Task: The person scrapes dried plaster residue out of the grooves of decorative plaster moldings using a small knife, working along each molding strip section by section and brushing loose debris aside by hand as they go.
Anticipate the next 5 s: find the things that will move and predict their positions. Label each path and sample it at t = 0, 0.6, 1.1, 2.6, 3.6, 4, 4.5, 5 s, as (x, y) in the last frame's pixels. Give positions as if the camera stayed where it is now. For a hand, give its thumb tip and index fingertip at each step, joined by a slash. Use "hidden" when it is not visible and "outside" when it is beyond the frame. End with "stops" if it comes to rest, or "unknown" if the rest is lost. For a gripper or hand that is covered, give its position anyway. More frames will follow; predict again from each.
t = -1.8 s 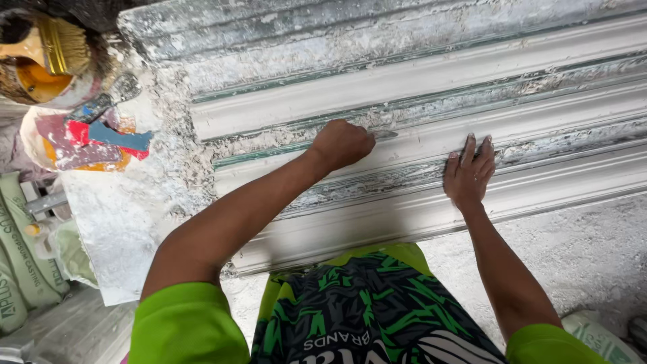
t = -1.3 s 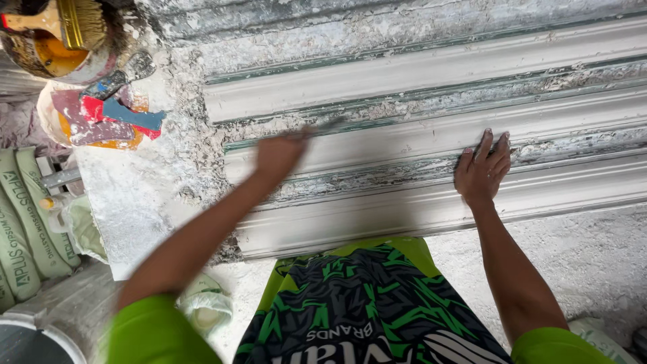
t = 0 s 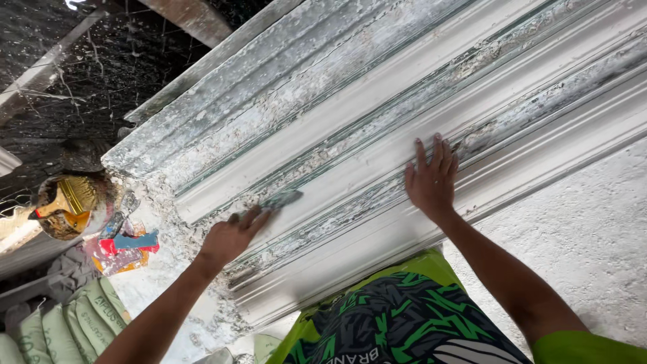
small metal scraping knife: (271, 205) (336, 157) (343, 155) (381, 119) (366, 135) (403, 117) (488, 76) (381, 138)
left hand: (249, 222)/(280, 208) (306, 182)/(331, 157) (318, 174)/(330, 152) (375, 137)/(369, 118) (358, 152)/(356, 137) (384, 131)/(399, 116) (473, 87)/(466, 88) (353, 160)/(374, 134)
right hand: (411, 164)/(420, 140) (469, 145)/(470, 118) (518, 102)/(528, 72) (520, 97)/(535, 65) (520, 109)/(531, 82) (523, 104)/(533, 76) (519, 107)/(530, 79) (510, 113)/(523, 86)

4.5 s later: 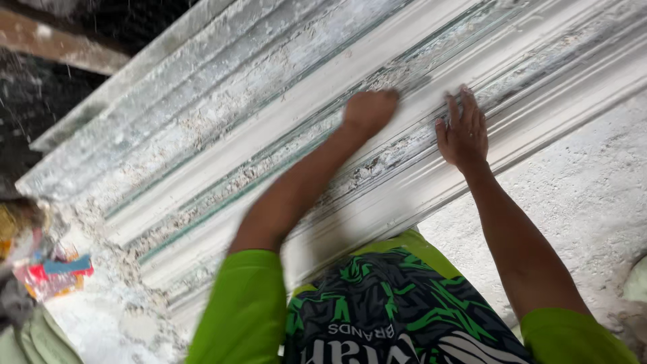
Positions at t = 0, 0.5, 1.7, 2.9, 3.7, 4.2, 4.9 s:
small metal scraping knife: (406, 90) (311, 151) (408, 72) (344, 129) (416, 79) outside outside
left hand: (392, 100)/(388, 101) (283, 173)/(303, 147) (398, 94)/(391, 82) (326, 150)/(337, 129) (389, 98)/(411, 73) (514, 8)/outside (518, 14)/(500, 11)
right hand: (440, 118)/(449, 90) (432, 124)/(442, 98) (539, 57)/(549, 27) (534, 63)/(555, 22) (535, 58)/(546, 28) (567, 50)/(578, 12) outside

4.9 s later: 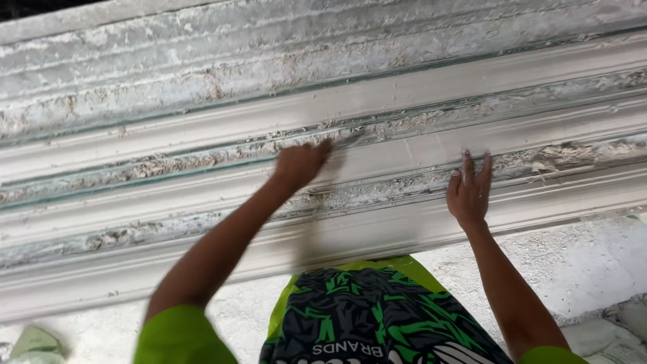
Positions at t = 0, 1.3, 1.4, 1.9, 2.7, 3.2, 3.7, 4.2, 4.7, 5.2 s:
small metal scraping knife: (341, 143) (351, 161) (429, 144) (307, 157) (358, 147) (423, 135) (435, 122) (325, 143) (534, 112) (473, 134)
left hand: (329, 156)/(325, 144) (334, 170)/(353, 161) (411, 154)/(421, 145) (279, 167)/(300, 155) (340, 156)/(357, 143) (414, 143)/(420, 133) (420, 139)/(421, 116) (323, 153)/(317, 136) (514, 127)/(524, 109) (456, 147)/(467, 132)
right hand: (457, 171)/(468, 149) (447, 179)/(464, 159) (449, 178)/(466, 156) (447, 173)/(465, 152) (499, 172)/(513, 150) (557, 155)/(573, 137) (561, 152)/(579, 132) (554, 154)/(577, 133) (561, 150)/(588, 127) (554, 153)/(581, 133)

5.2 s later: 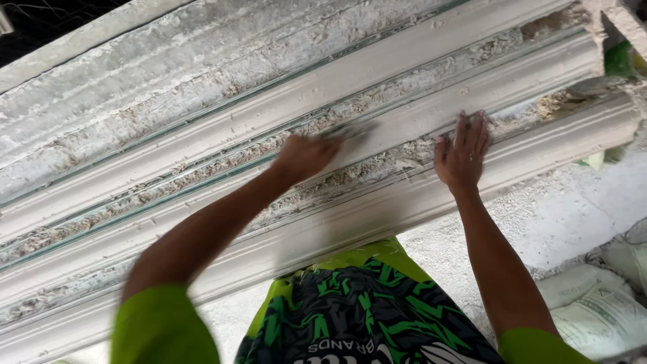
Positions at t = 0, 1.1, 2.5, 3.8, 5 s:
small metal scraping knife: (348, 134) (407, 106) (447, 88) (497, 73) (494, 61)
left hand: (333, 152)/(342, 134) (381, 120)/(401, 103) (431, 101)/(433, 89) (484, 82)/(499, 66) (474, 65)/(489, 49)
right hand: (440, 135)/(464, 108) (433, 137)/(453, 112) (539, 104)/(558, 79) (542, 102)/(562, 81) (545, 98)/(563, 77)

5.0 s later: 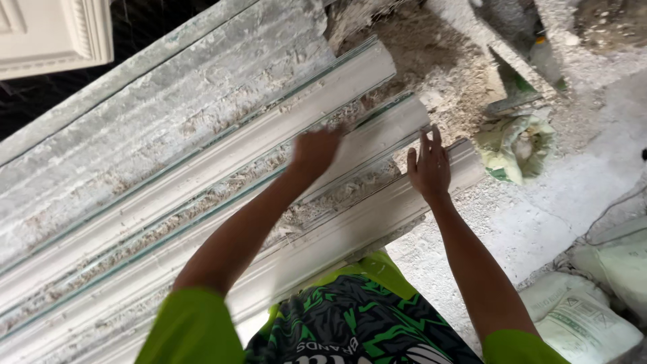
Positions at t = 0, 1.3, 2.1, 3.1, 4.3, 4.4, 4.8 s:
small metal scraping knife: (349, 126) (271, 179) (296, 156) (421, 101) outside outside outside
left hand: (333, 133)/(343, 117) (261, 202)/(257, 176) (290, 174)/(282, 151) (411, 119)/(413, 98) outside outside outside
right hand: (411, 147)/(423, 127) (412, 148)/(427, 126) (409, 146)/(423, 125) (412, 147)/(424, 126) (185, 334)/(183, 330) (168, 361)/(165, 358) outside

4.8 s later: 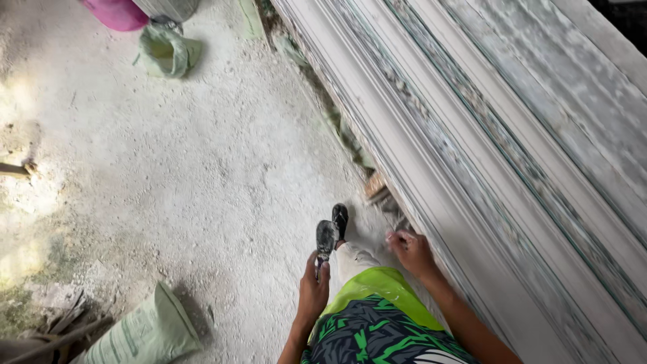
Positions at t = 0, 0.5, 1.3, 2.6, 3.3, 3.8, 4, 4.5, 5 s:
small metal scraping knife: (323, 248) (310, 108) (337, 24) (320, 18) (327, 32) (323, 18) (309, 3) (310, 7) outside
left hand: (325, 266)/(317, 254) (310, 114)/(306, 122) (325, 23)/(334, 13) (316, 25)/(319, 17) (326, 45)/(334, 36) (316, 17)/(318, 8) (302, 8)/outside (309, 26)/(312, 38) outside
right hand: (387, 236)/(387, 235) (351, 137)/(354, 129) (335, 31)/(344, 29) (318, 9)/(324, 3) (327, 26)/(332, 26) (318, 10)/(324, 2) (311, 4)/outside (297, 19)/outside (373, 118)/(377, 120)

